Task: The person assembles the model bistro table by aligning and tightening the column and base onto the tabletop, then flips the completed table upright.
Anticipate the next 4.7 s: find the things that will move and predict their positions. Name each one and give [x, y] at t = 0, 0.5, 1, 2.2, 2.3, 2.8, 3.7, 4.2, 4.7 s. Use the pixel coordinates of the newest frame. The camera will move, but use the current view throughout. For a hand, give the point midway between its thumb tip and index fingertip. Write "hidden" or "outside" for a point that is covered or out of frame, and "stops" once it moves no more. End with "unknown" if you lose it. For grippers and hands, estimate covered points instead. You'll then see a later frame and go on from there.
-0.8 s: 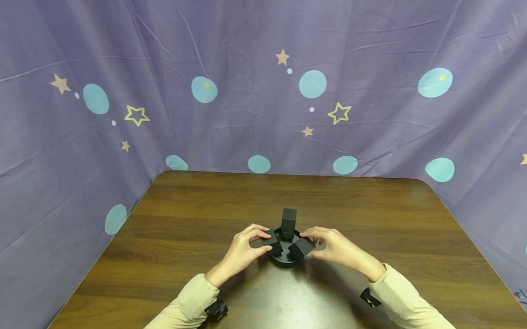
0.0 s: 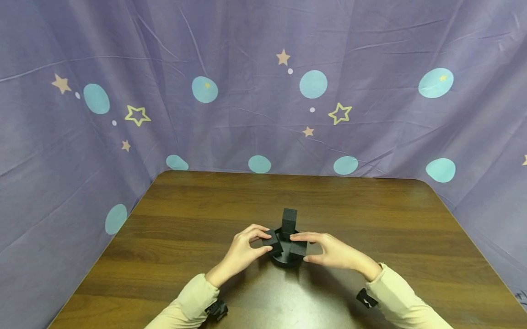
right hand: [291, 249] [286, 247] [284, 240] [292, 237] [294, 238] [295, 243] stops

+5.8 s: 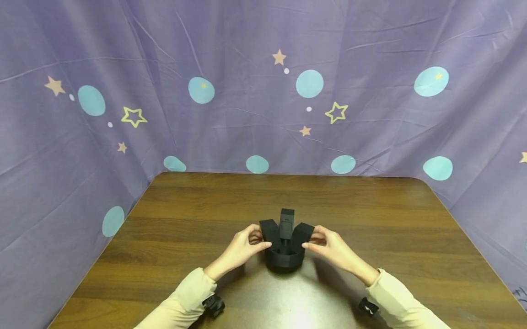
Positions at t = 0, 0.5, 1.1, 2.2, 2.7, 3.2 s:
black round model table: [285, 249] [285, 245] [286, 246] [296, 230] [297, 230] hidden
left hand: [262, 239] [261, 230] [263, 235] [274, 220] [273, 221] unknown
right hand: [299, 241] [301, 233] [301, 237] [306, 218] [307, 219] unknown

